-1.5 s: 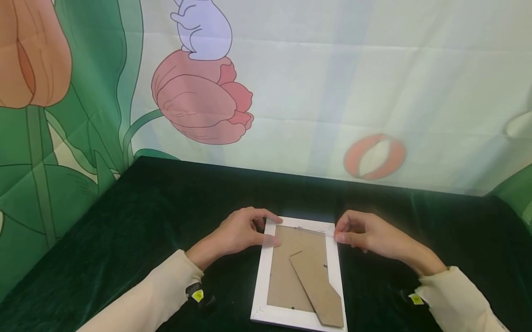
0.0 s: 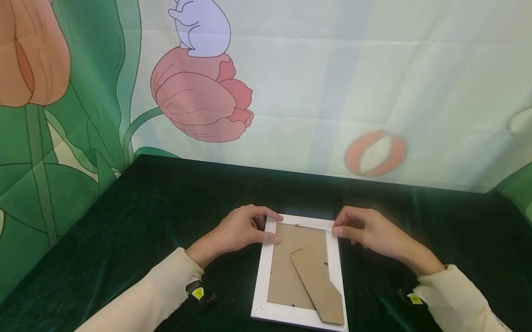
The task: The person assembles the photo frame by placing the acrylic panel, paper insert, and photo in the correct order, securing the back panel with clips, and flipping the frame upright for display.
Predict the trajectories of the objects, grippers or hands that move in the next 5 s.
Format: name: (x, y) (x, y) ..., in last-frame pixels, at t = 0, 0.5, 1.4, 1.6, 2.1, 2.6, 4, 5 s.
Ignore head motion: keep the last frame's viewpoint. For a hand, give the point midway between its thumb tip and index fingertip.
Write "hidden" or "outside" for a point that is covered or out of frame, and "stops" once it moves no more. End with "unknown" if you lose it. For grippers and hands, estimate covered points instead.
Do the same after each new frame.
orange-handled screwdriver: (328, 230) (328, 230) (328, 230) (328, 230) (328, 230) (329, 231) (329, 233) (310, 259)
right hand: (328, 227) (327, 229) (328, 232) (327, 232) (327, 232) (328, 232) (327, 232) (311, 253)

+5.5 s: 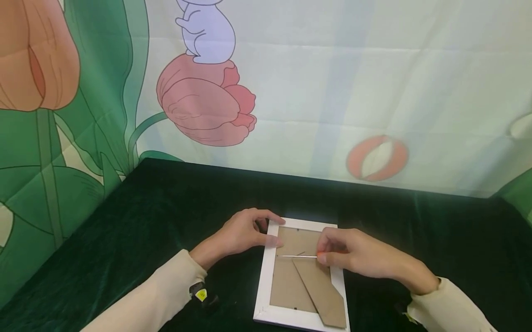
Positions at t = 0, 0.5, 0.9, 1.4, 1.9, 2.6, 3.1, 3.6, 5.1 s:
orange-handled screwdriver: (314, 256) (315, 259) (314, 262) (313, 263) (313, 265) (312, 269) stops
right hand: (314, 251) (314, 252) (314, 256) (314, 258) (314, 259) (313, 261) (313, 264) (312, 268) (314, 272)

